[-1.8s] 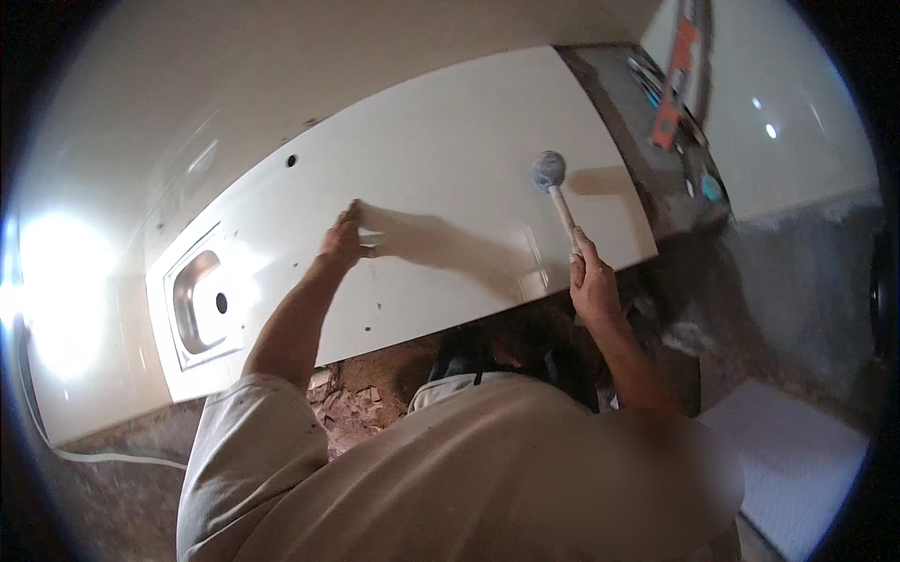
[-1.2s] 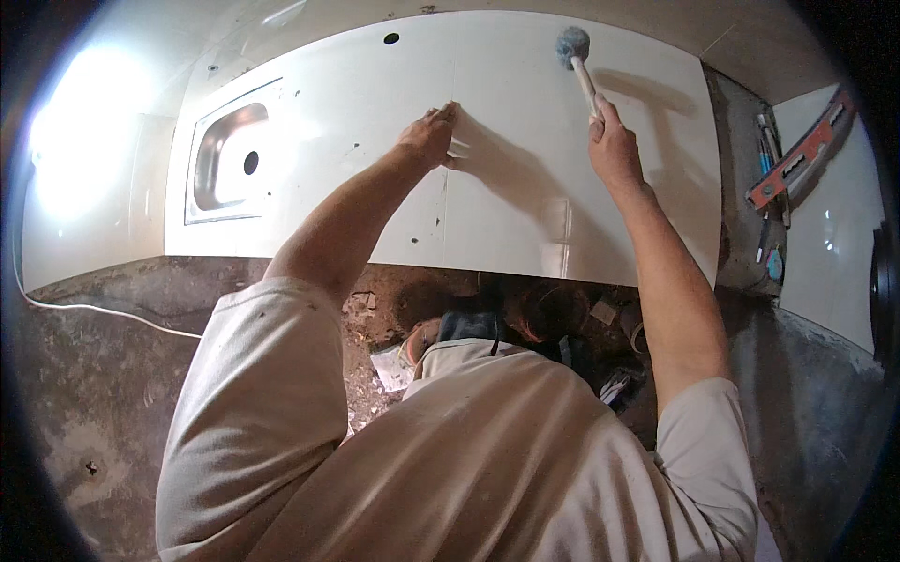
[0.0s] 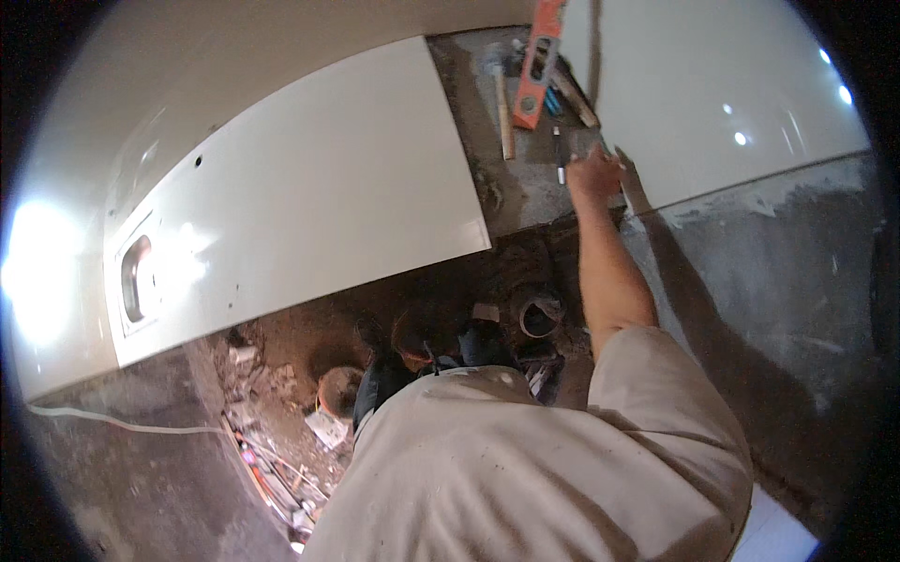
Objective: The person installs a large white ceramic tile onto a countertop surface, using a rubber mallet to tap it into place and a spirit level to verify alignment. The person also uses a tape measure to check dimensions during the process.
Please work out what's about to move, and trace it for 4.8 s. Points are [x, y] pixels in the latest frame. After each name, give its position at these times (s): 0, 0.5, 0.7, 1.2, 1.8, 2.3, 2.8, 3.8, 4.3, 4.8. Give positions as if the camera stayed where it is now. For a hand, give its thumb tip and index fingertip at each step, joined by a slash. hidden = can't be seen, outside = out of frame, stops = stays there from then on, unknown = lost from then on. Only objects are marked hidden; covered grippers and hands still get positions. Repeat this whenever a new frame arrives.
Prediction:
teal and pink tape measure: [572, 188] [568, 202] [445, 311] [348, 369] [308, 324] [292, 304] [277, 289] [342, 307] [477, 271] [493, 252]
left hand: [349, 441]/[343, 435] [360, 388]/[357, 385] [378, 327]/[402, 318] [342, 354]/[364, 347] [303, 321]/[310, 308] [286, 302]/[295, 290] [272, 299]/[280, 284] [334, 311]/[350, 299] [469, 270]/[488, 266] [491, 252]/[500, 248]
right hand: [575, 157]/[594, 146] [580, 184]/[567, 182] [465, 282]/[451, 279] [361, 359]/[364, 353] [258, 317]/[252, 311] [243, 308]/[237, 302] [241, 309]/[237, 306] [400, 345]/[409, 331] [518, 417]/[524, 381] [542, 418]/[547, 394]

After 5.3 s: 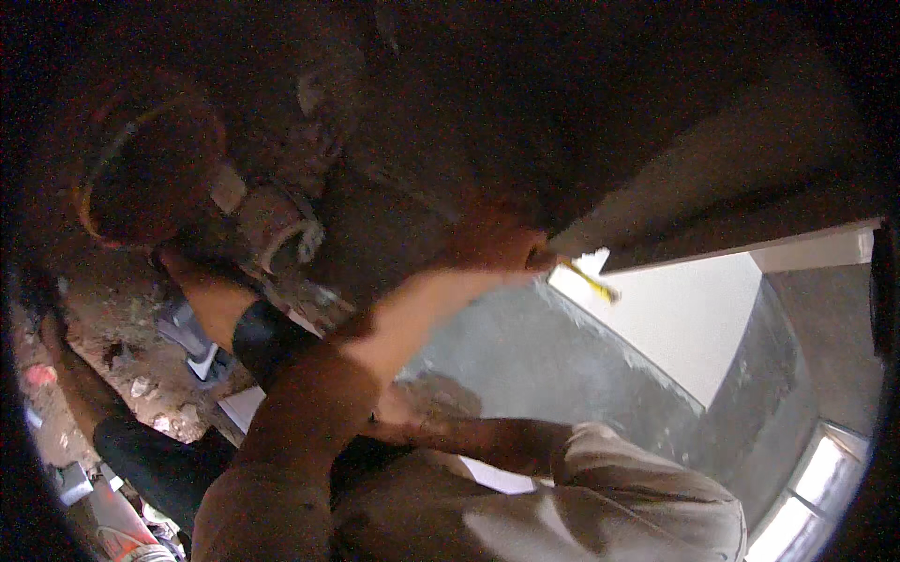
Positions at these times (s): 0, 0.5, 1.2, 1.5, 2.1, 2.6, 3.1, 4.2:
grey rubber mallet with wooden handle: hidden [634, 165] [634, 165] [634, 165] [646, 162] [782, 302] [863, 300] [846, 226]
teal and pink tape measure: [537, 254] [319, 436] [563, 235] [583, 234] stops
left hand: [552, 265]/[529, 249] [299, 368]/[286, 363] unknown
right hand: [345, 425]/[340, 389] [337, 463]/[336, 382] [566, 229]/[546, 230] [571, 212]/[565, 215] [631, 146]/[629, 156] [769, 307]/[758, 279] [866, 294]/[857, 265] [845, 240]/[827, 208]

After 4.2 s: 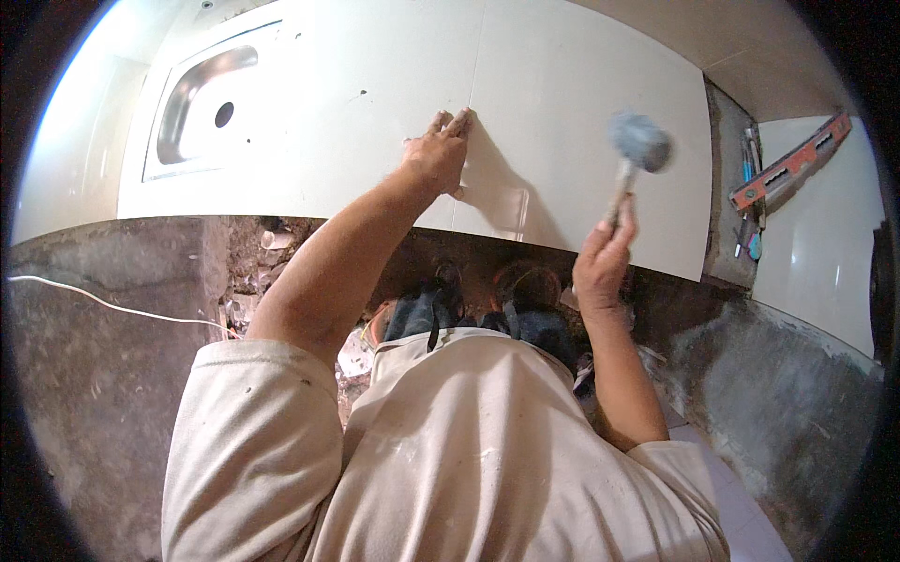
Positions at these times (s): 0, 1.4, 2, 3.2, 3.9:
grey rubber mallet with wooden handle: [624, 183] [591, 59] [551, 29] [575, 176] [709, 105]
left hand: [453, 195]/[467, 121] [458, 162]/[470, 98] [456, 160]/[470, 102] [468, 170]/[472, 99] [589, 165]/[593, 104]
right hand: [599, 219]/[620, 192] [583, 96]/[595, 67] [543, 69]/[551, 44] [581, 216]/[589, 187] [689, 138]/[703, 119]

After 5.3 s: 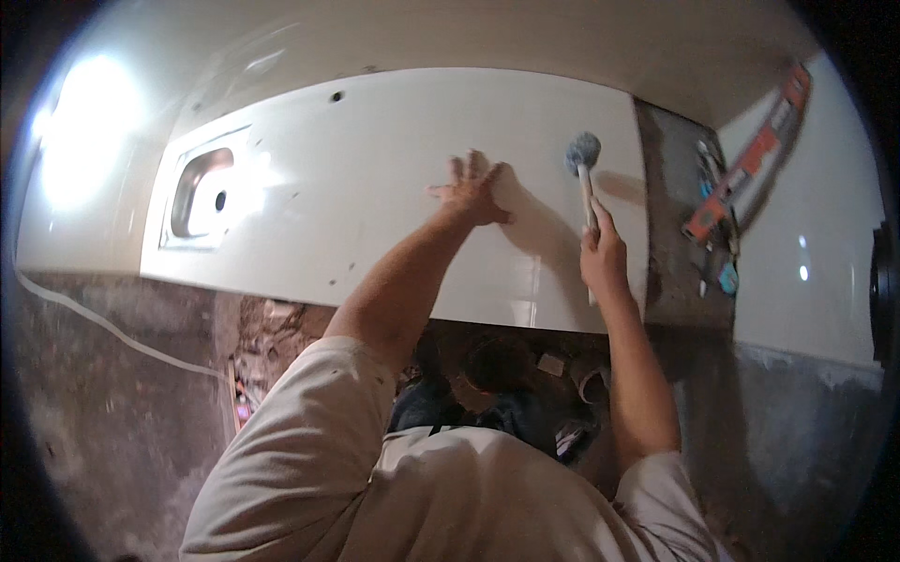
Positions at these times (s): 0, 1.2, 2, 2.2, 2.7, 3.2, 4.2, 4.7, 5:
grey rubber mallet with wooden handle: [586, 192] [467, 275] [474, 257] [497, 266] [553, 210] [518, 171] [512, 311] [553, 439] [538, 446]
left hand: [500, 221]/[495, 165] [380, 206]/[390, 160] [372, 244]/[371, 218] [403, 329]/[402, 305] [462, 433]/[458, 422] [476, 431]/[471, 424] [316, 253]/[315, 226] [323, 251]/[323, 230] [364, 210]/[360, 177]
right hand: [587, 229]/[593, 199] [466, 321]/[479, 294] [498, 306]/[504, 273] [506, 293]/[510, 256] [553, 227]/[564, 200] [503, 172]/[523, 156] [509, 336]/[526, 313] [541, 452]/[542, 452] [513, 467]/[516, 465]

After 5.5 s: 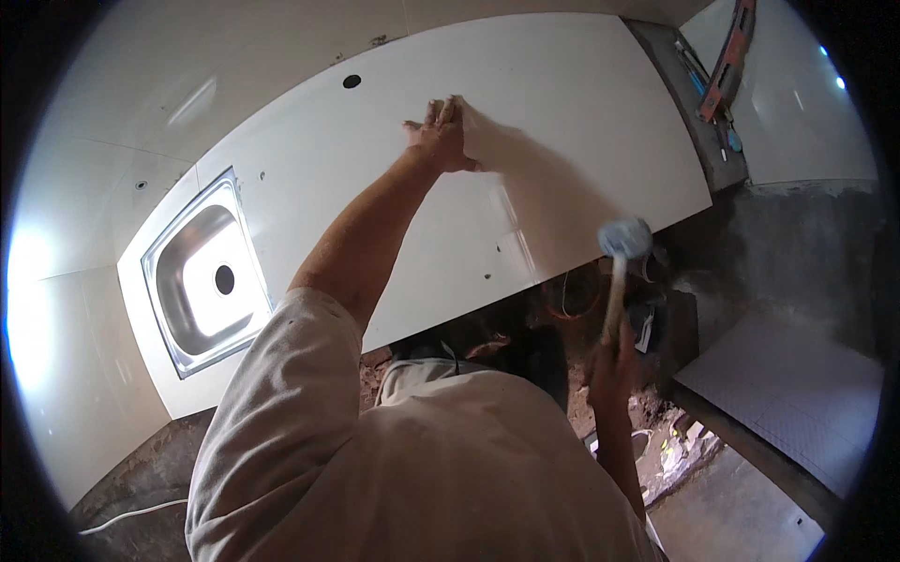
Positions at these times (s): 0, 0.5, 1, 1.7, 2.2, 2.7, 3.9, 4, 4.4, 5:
grey rubber mallet with wooden handle: [617, 288] [609, 196] [643, 213] [617, 210] [584, 206] [581, 187] [500, 77] [516, 61] [592, 214] [612, 340]
left hand: [478, 172]/[460, 103] [485, 180]/[465, 106] [477, 177]/[459, 99] [482, 179]/[461, 102] [482, 178]/[461, 102] [479, 176]/[462, 110] [488, 177]/[464, 111] [483, 174]/[460, 111] [486, 193]/[464, 113] [439, 160]/[431, 99]
right hand: [607, 336]/[619, 312] [599, 249]/[618, 220] [628, 249]/[641, 233] [610, 256]/[624, 233] [587, 255]/[605, 228] [581, 239]/[591, 212] [509, 95]/[514, 81] [523, 91]/[527, 77] [591, 257]/[601, 237] [590, 356]/[592, 353]

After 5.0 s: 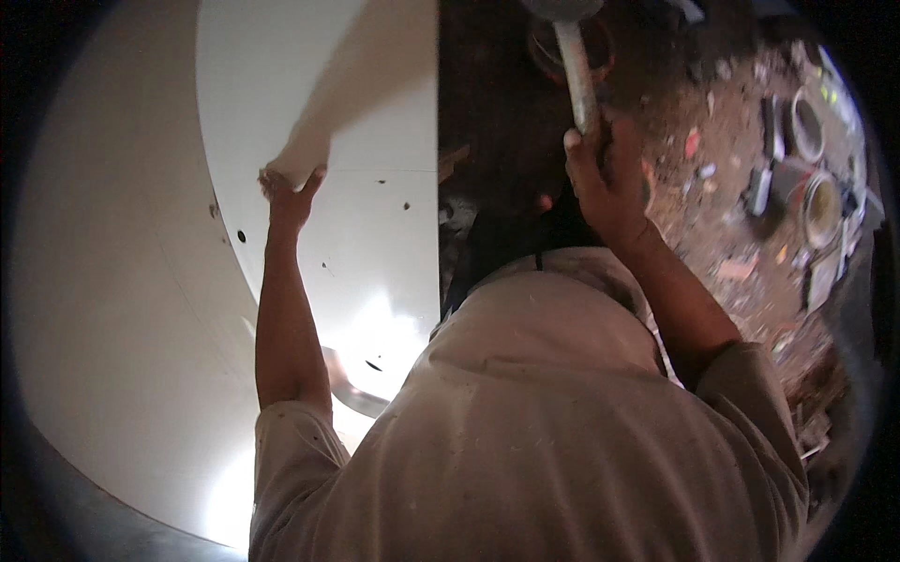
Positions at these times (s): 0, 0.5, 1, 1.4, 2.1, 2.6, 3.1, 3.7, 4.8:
grey rubber mallet with wooden handle: [578, 77] [624, 131] [608, 88] outside outside [332, 22] outside outside outside
left hand: [323, 174]/[270, 167] [306, 193]/[265, 180] [330, 202]/[280, 168] [361, 168]/[294, 154] [368, 170]/[314, 165] [369, 176]/[312, 164] [360, 167]/[292, 171] [368, 174]/[299, 173] [373, 168]/[301, 182]
right hand: [576, 129]/[584, 115] [612, 149]/[613, 151] [608, 116]/[608, 116] outside [359, 14]/outside [334, 41]/[339, 23] outside outside outside

